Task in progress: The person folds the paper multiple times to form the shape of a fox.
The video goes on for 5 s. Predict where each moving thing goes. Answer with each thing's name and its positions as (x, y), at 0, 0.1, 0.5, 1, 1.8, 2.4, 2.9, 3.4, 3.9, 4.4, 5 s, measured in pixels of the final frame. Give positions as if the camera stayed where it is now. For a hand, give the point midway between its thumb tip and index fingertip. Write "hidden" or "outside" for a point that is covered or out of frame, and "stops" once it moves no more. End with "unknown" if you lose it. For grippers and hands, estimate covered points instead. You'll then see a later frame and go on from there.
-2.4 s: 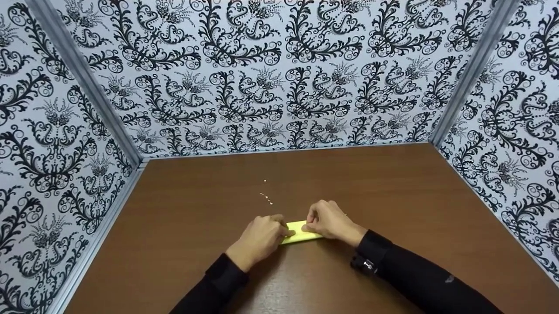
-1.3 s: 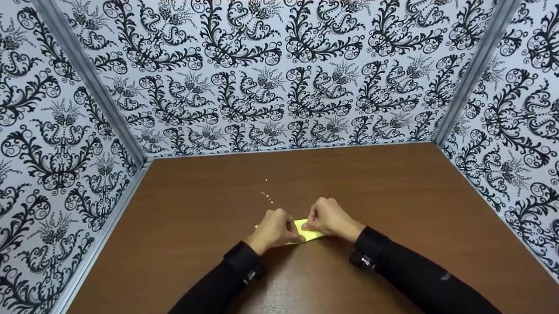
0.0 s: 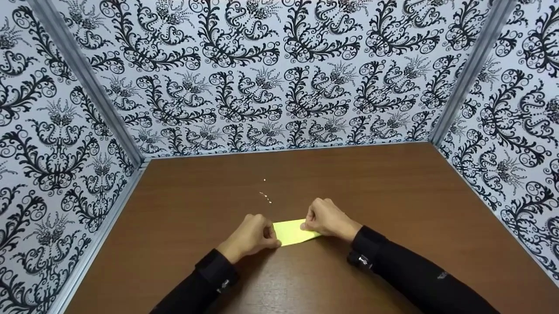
left hand: (279, 247) (279, 246) (294, 240) (294, 244) (294, 244) (294, 244) (293, 244) (293, 244) (293, 245) (299, 231) (301, 233)
right hand: (309, 231) (309, 231) (309, 230) (307, 230) (305, 240) (305, 242) (315, 240) (333, 237) (333, 234) (328, 234) (328, 234)

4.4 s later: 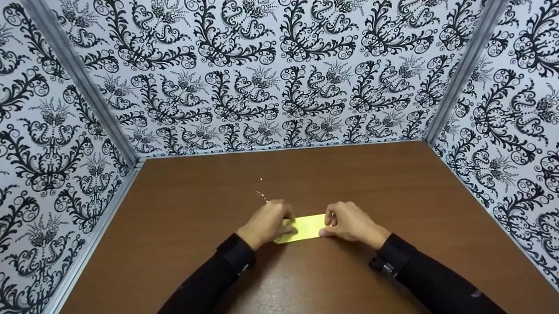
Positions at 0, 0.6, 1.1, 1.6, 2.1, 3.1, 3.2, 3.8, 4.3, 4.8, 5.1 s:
yellow origami paper: (301, 228) (301, 231) (300, 221) (297, 195) (301, 205) (294, 197) (292, 194) (290, 195) (292, 204) (296, 224) (295, 231)
left hand: (296, 230) (298, 231) (298, 221) (291, 197) (297, 209) (289, 198) (287, 197) (285, 196) (289, 202) (293, 220) (293, 227)
right hand: (325, 232) (325, 233) (325, 224) (314, 197) (314, 194) (304, 216) (301, 218) (302, 227) (315, 197) (321, 197) (324, 218)

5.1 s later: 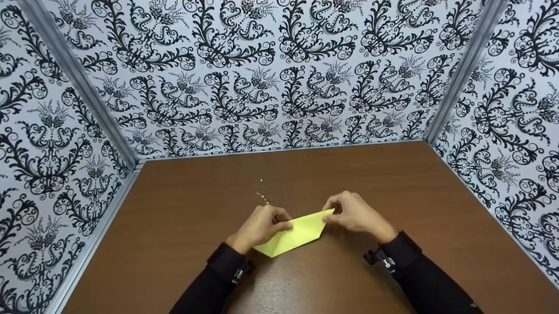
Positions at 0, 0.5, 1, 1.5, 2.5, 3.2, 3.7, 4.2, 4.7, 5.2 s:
left hand: (294, 228) (291, 232) (293, 232) (296, 247) (295, 246) (295, 245) (294, 242) (295, 240) stops
right hand: (324, 220) (329, 226) (336, 224) (334, 222) (326, 230) (317, 248) (314, 251) stops

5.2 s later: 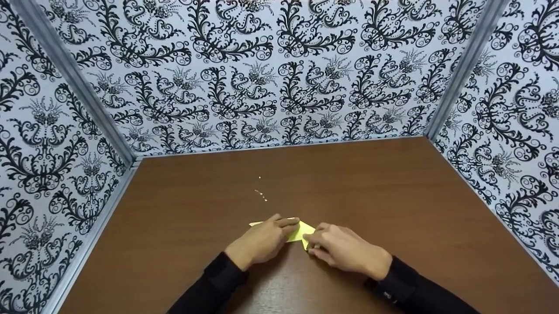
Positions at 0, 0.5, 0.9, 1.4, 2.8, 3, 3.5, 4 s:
right hand: (310, 253) (318, 233) (311, 224) (305, 224) (326, 238) (326, 238) (316, 228) (307, 234)

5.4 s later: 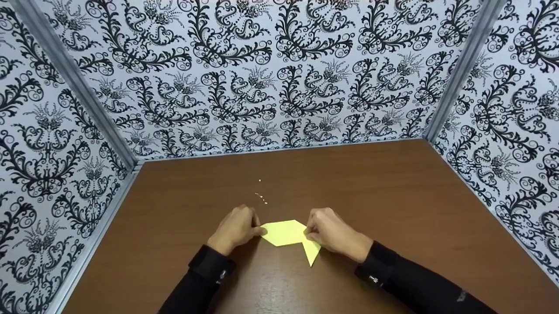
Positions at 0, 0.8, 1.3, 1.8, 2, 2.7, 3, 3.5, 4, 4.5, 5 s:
left hand: (263, 235) (269, 223) (279, 234) (295, 251) (297, 254) (297, 254) (295, 253) (296, 254) (291, 232) (292, 227) (285, 232)

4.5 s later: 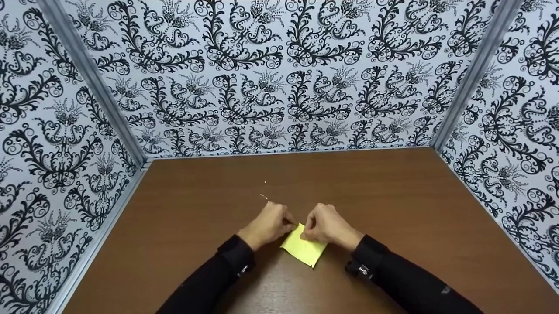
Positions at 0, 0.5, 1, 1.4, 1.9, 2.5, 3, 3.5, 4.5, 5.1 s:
yellow origami paper: (304, 245) (304, 245) (303, 244) (304, 244) (303, 244) (304, 244) (303, 245) (303, 244) (303, 244) (304, 219)
left hand: (296, 229) (289, 234) (281, 244) (280, 254) (278, 255) (304, 265) (304, 268) (304, 268) (305, 272) (303, 250)
right hand: (306, 240) (306, 239) (306, 239) (307, 239) (306, 238) (306, 238) (306, 239) (304, 229) (300, 225) (305, 202)

